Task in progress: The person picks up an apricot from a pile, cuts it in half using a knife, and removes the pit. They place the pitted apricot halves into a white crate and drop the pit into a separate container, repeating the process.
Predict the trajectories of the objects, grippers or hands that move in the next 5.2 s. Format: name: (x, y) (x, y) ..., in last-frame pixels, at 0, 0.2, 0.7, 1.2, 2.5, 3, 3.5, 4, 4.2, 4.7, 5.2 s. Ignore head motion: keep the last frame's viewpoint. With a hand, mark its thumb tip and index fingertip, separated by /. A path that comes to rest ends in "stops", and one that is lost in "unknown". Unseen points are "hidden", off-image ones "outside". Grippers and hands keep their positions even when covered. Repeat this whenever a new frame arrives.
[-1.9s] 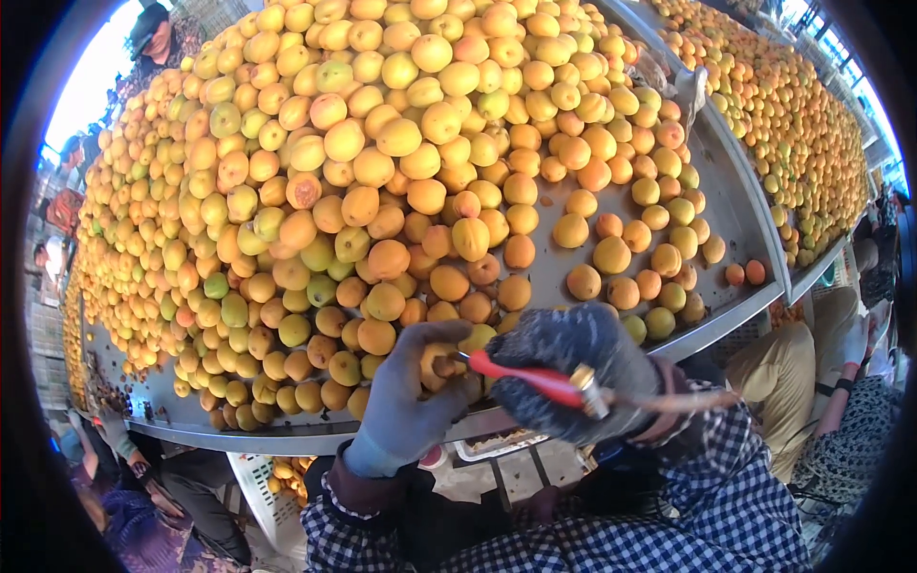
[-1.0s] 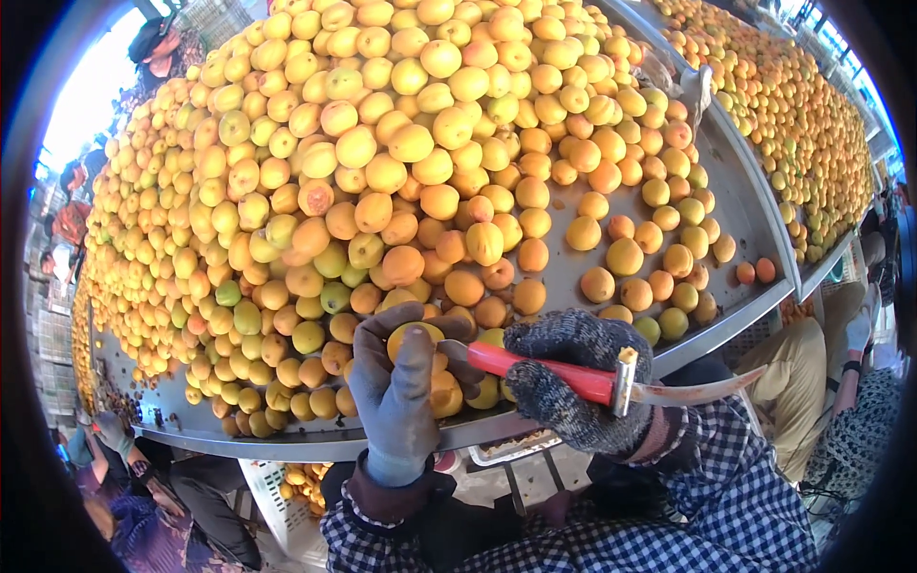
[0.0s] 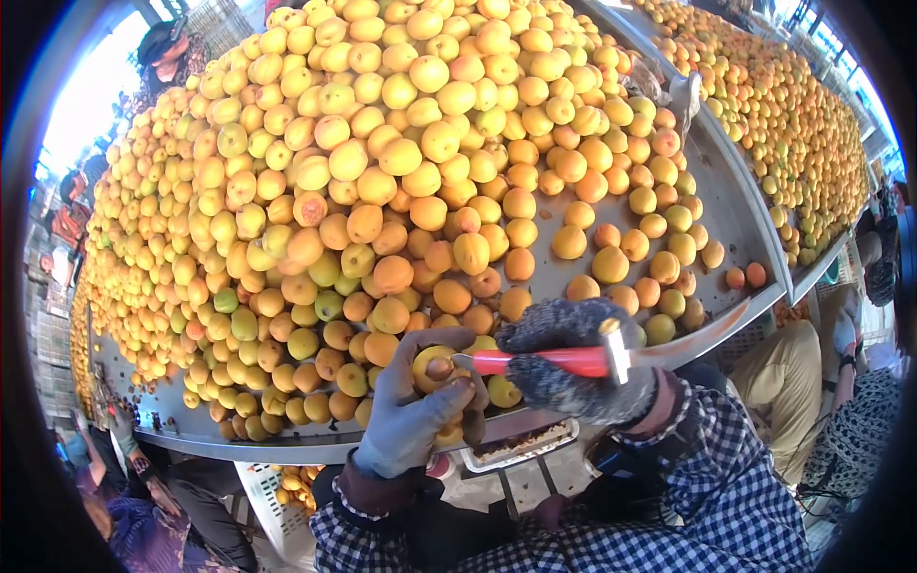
red-handled knife with curved blade: (602, 361) (579, 374) (523, 380) (586, 342) (561, 286) (574, 219) (519, 259) (507, 264) (515, 262) (537, 243) (513, 257)
cut yellow apricot: (437, 371) (439, 369) (436, 360) (452, 354) hidden hidden hidden hidden hidden hidden hidden
yellow-green apricot: hidden hidden hidden hidden hidden hidden (304, 291) (335, 334) (351, 355) hidden hidden
orange apricot with a blemish: (309, 209) (309, 209) (309, 209) (309, 209) (309, 209) (309, 209) (309, 209) (309, 209) (309, 209) (270, 302) (237, 466)
left hand: (469, 388)/(465, 345) (467, 380)/(451, 337) (469, 368)/(452, 335) (483, 372)/(474, 334) outside (313, 332)/(290, 312) (343, 295)/(311, 309) (332, 331)/(312, 319) (354, 351)/(325, 319) (324, 202)/(281, 213) (201, 467)/(226, 403)
right hand: (517, 371)/(508, 349) (502, 360)/(503, 350) (467, 383)/(470, 356) (505, 349)/(503, 344) (556, 289)/(550, 275) (567, 257)/(561, 265) (517, 296)/(544, 286) (511, 300)/(532, 286) (512, 304)/(534, 290) (531, 281)/(557, 270) (511, 302)/(534, 288)

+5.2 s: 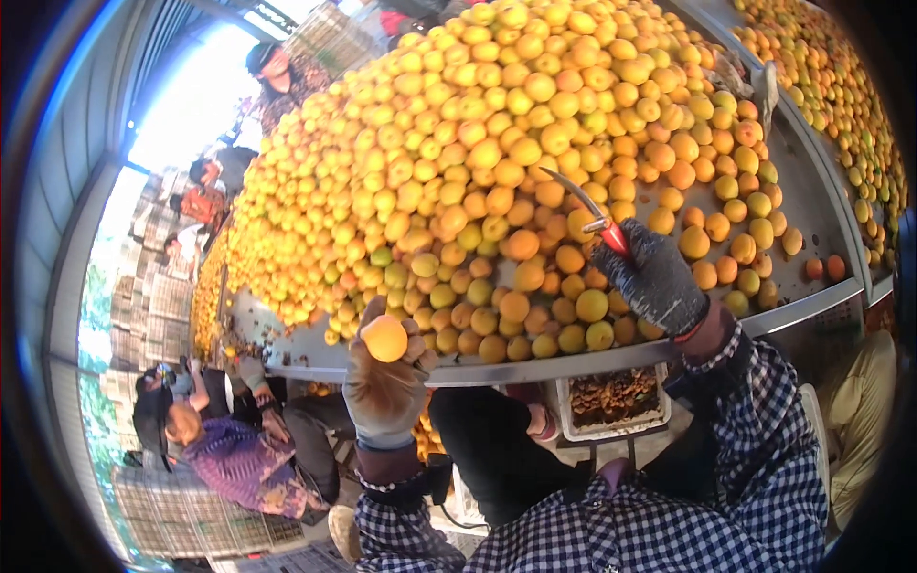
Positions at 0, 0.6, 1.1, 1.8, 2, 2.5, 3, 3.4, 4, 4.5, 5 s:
red-handled knife with curved blade: (602, 225) (641, 434) (599, 473) (571, 475) (568, 466) (568, 469) (566, 454) (549, 462) (543, 453) (530, 445) (527, 445)
orange apricot with a blemish: (384, 338) (550, 427) (560, 464) (529, 477) (527, 485) (541, 480) (534, 468) (516, 481) (510, 464) (505, 456) (490, 441)
left hand: (350, 345)/(383, 305) (512, 418)/(547, 395) (525, 448)/(565, 421) (465, 461)/(541, 428) (462, 479)/(547, 432) (477, 486)/(558, 421) (455, 434)/(549, 432) (447, 464)/(556, 441) (466, 428)/(534, 428) (448, 414)/(515, 420) (421, 399)/(493, 409)
right hand: (599, 257)/(619, 250) (623, 473)/(623, 447) (598, 503)/(601, 483) (560, 509)/(577, 484) (562, 496)/(572, 473) (572, 498)/(566, 472) (565, 481)/(562, 464) (555, 488)/(550, 478) (548, 471)/(544, 462) (527, 470)/(525, 451) (527, 469)/(521, 453)

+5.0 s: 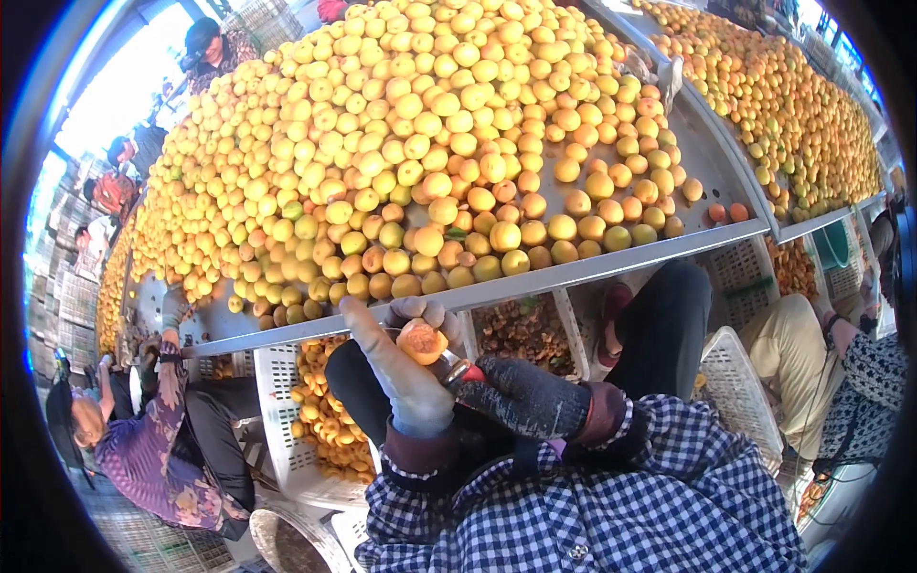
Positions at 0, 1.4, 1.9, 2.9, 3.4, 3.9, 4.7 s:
red-handled knife with curved blade: (457, 370) (401, 398) (365, 436) (436, 423) (431, 428) (652, 386) (629, 440)
orange apricot with a blemish: (421, 341) (390, 373) (328, 415) (300, 548) (317, 486) (453, 367) (505, 385)
left hand: (341, 307)/(419, 316) (377, 390)/(387, 353) (325, 439)/(328, 412) (288, 543)/(293, 544) (280, 472)/(307, 474) (406, 331)/(457, 333) (454, 340)/(512, 358)
right hand: (463, 394)/(451, 385) (411, 414)/(438, 439) (381, 463)/(395, 437) (453, 445)/(450, 433) (440, 456)/(429, 437) (597, 394)/(603, 364) (578, 443)/(585, 403)

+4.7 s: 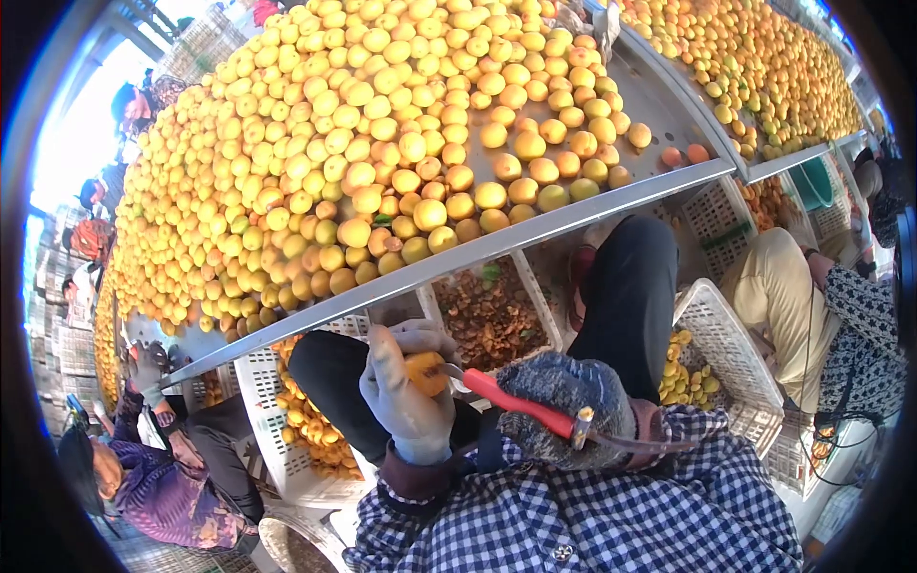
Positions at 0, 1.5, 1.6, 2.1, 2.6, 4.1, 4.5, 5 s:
red-handled knife with curved blade: (570, 427) (500, 284) (497, 294) (465, 356) (464, 331) (454, 348) (444, 378) (499, 311)
orange apricot with a blemish: (426, 374) (427, 370) (425, 370) (405, 356) (414, 347) (418, 349) (377, 376) (333, 404)
left hand: (365, 333)/(431, 344) (406, 319)/(448, 332) (407, 317)/(452, 328) (372, 312)/(419, 316) (386, 307)/(419, 318) (382, 343)/(410, 334) (395, 333)/(413, 336) (289, 382)/(335, 373)
right hand: (512, 433)/(512, 388) (460, 315)/(454, 310) (460, 319)/(453, 317) (429, 365)/(431, 349) (410, 347)/(414, 342) (429, 377)/(425, 342) (434, 395)/(420, 357) (472, 337)/(479, 322)

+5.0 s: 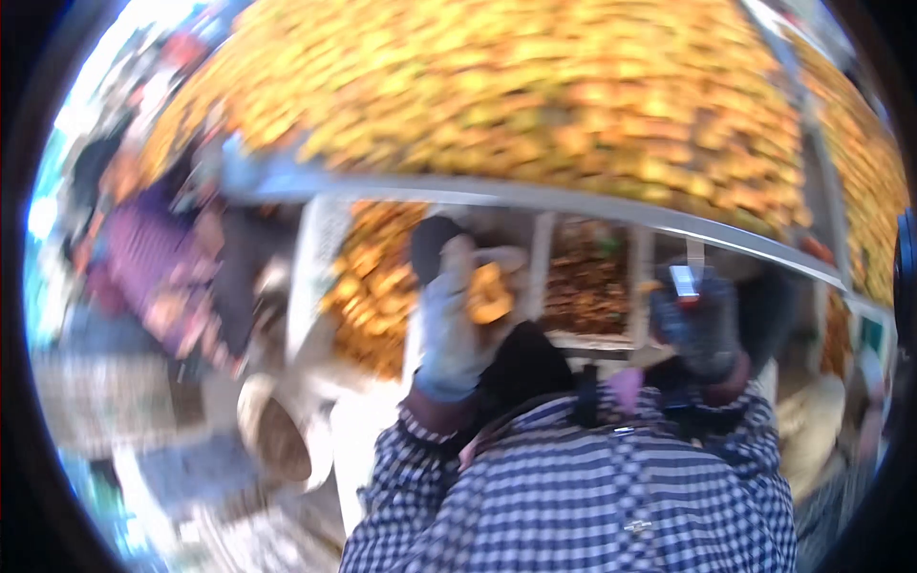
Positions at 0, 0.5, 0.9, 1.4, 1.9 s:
red-handled knife with curved blade: (688, 284) (670, 281) (682, 286) (688, 297) (686, 308)
orange apricot with a blemish: (487, 292) (309, 457) (325, 436) (331, 413) (492, 311)
left hand: (447, 245)/(505, 261) (276, 444)/(302, 431) (298, 432)/(318, 421) (301, 415)/(325, 401) (437, 279)/(512, 271)
right hand: (651, 294)/(664, 283) (646, 295)/(650, 290) (656, 297)/(661, 297) (662, 308)/(667, 310) (658, 315)/(671, 317)

